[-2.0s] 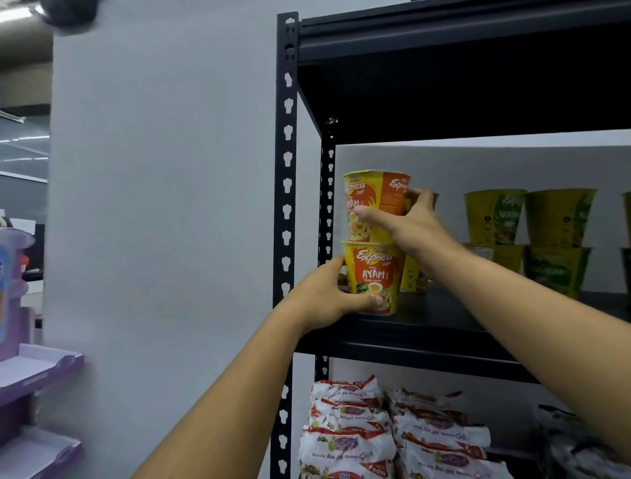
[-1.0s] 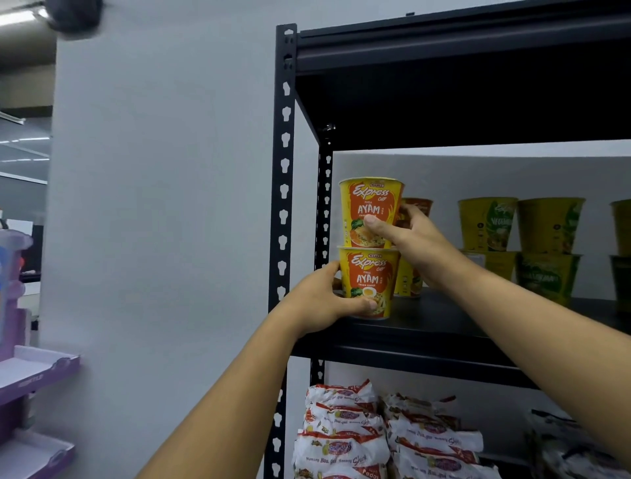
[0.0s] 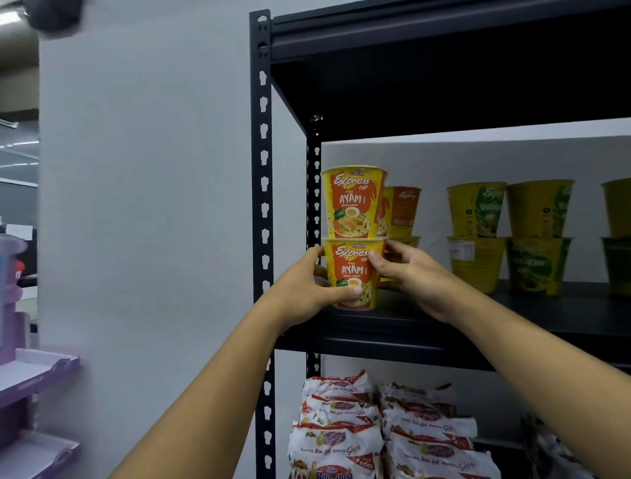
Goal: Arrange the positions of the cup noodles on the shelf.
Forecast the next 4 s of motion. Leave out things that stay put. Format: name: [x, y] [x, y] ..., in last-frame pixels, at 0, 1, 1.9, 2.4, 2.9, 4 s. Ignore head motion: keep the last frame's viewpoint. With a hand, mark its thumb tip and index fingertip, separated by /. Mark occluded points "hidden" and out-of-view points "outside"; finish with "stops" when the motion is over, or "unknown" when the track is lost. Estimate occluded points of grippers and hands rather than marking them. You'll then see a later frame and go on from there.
yellow and orange Ayam noodle cup: [354, 274] [353, 274] [353, 272] [350, 263] [345, 261] [345, 260]
left hand: [360, 284]/[337, 248] [361, 283]/[339, 250] [358, 282]/[337, 248] [358, 275]/[335, 248] [354, 271]/[332, 246] [352, 270]/[336, 270]
right hand: [365, 254]/[371, 239] [353, 219]/[377, 202] [382, 300]/[390, 292] stops

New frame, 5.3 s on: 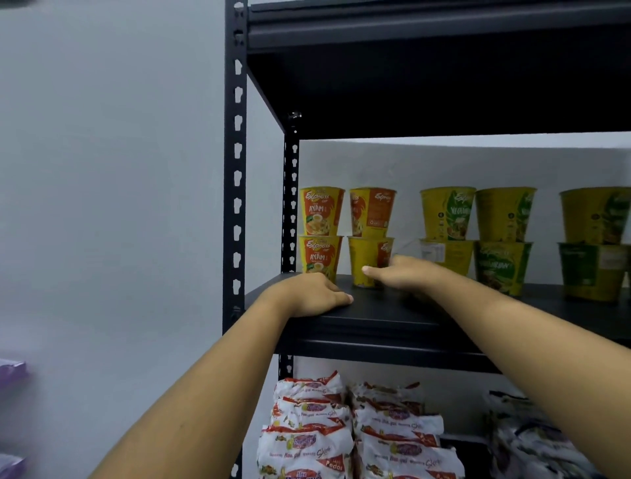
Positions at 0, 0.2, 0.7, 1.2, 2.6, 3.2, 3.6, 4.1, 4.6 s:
yellow and orange Ayam noodle cup: [372, 212] [372, 212] [371, 212] [376, 210] [384, 205] stops
yellow and orange Ayam noodle cup: [370, 261] [370, 261] [368, 262] [374, 265] [382, 273] stops
left hand: [354, 292]/[346, 298] [354, 291]/[346, 296] [353, 291]/[346, 297] [352, 293]/[346, 298] [350, 292]/[343, 299] [348, 292]/[341, 298] [341, 278]/[338, 273] [388, 215]/[359, 199] [398, 221]/[366, 197]
right hand: [357, 265]/[381, 261] [358, 261]/[383, 253] [364, 258]/[394, 244] [370, 264]/[389, 240] [376, 294]/[389, 261] stops

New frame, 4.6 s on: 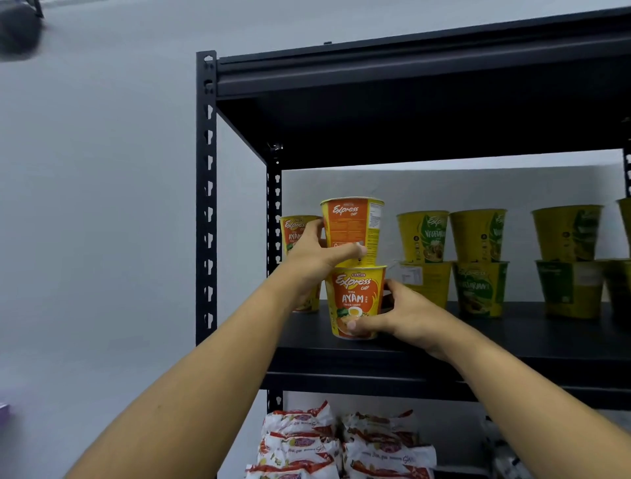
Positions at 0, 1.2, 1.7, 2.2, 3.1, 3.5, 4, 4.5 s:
left hand: [367, 248]/[338, 225] [371, 246]/[332, 218] [373, 245]/[339, 220] [369, 245]/[340, 221] [363, 238]/[342, 223] [354, 254]/[332, 236] [337, 329]/[318, 297] [336, 330]/[316, 319]
right hand: [345, 324]/[362, 284] [345, 325]/[362, 284] [346, 324]/[363, 284] [345, 323]/[364, 283] [345, 321]/[362, 283] [345, 320]/[363, 282] [348, 307]/[373, 274] [347, 304]/[365, 284]

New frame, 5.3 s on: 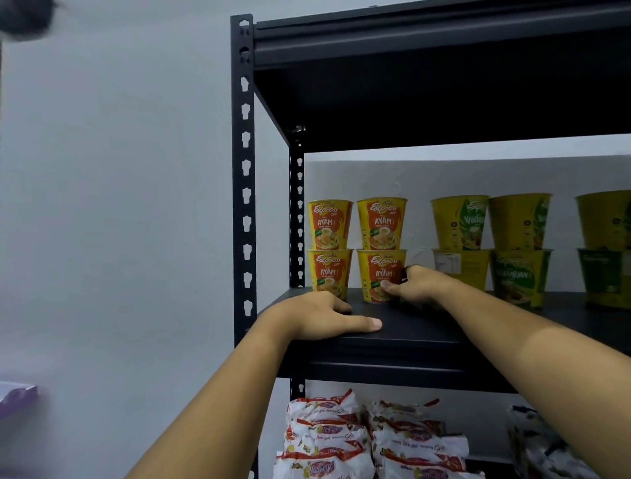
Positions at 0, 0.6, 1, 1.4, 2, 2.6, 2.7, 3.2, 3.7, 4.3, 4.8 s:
yellow and orange Ayam noodle cup: [462, 268] [462, 268] [462, 268] [462, 268] [462, 268] [462, 268] [462, 268] [462, 268] [462, 268] [466, 277] [479, 281]
left hand: [382, 317]/[353, 307] [382, 316]/[354, 307] [381, 316]/[355, 308] [381, 315]/[355, 307] [380, 315]/[355, 308] [378, 315]/[357, 310] [379, 316]/[360, 312] [428, 316]/[416, 312] [488, 273]/[449, 261] [508, 267]/[445, 254] [512, 272]/[463, 259]
right hand: [379, 281]/[394, 275] [379, 280]/[398, 274] [378, 280]/[396, 274] [379, 279]/[396, 274] [377, 278]/[397, 281] [415, 310]/[415, 310] [435, 313]/[432, 310] [504, 314]/[498, 313] [533, 312]/[520, 306] stops

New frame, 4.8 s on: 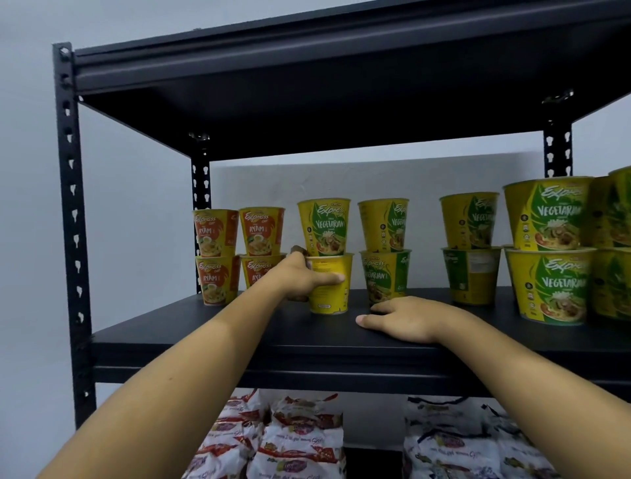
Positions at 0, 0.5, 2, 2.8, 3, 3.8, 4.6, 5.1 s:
yellow and orange Ayam noodle cup: [328, 283] [321, 296] stops
left hand: [348, 275]/[319, 263] [325, 292]/[312, 260] [294, 322]/[296, 317] [293, 322]/[296, 318] [293, 323]/[295, 319] [293, 322]/[293, 319] [329, 227]/[303, 215] [328, 239]/[295, 215]
right hand: [354, 313]/[368, 305] [353, 313]/[367, 307] [307, 309]/[347, 267] [315, 314]/[340, 270] [318, 315]/[334, 276] [309, 311]/[332, 275] stops

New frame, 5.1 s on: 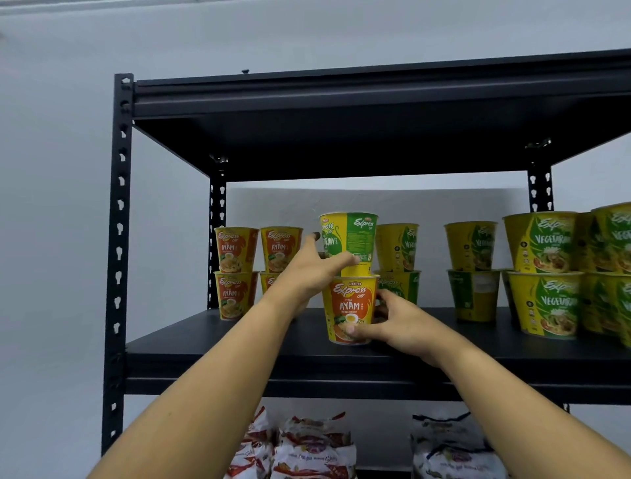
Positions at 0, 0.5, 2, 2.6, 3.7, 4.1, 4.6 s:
yellow and orange Ayam noodle cup: [350, 309] [350, 309] [349, 310] [348, 309] [344, 298] stops
left hand: [359, 258]/[322, 236] [361, 263]/[321, 236] [351, 253]/[335, 242] [335, 336]/[321, 305] [334, 337]/[320, 329] stops
right hand: [343, 327]/[357, 292] [342, 327]/[357, 291] [343, 326]/[356, 292] [343, 325]/[356, 296] [336, 314]/[355, 297] [337, 311]/[360, 301] [339, 309]/[362, 306]

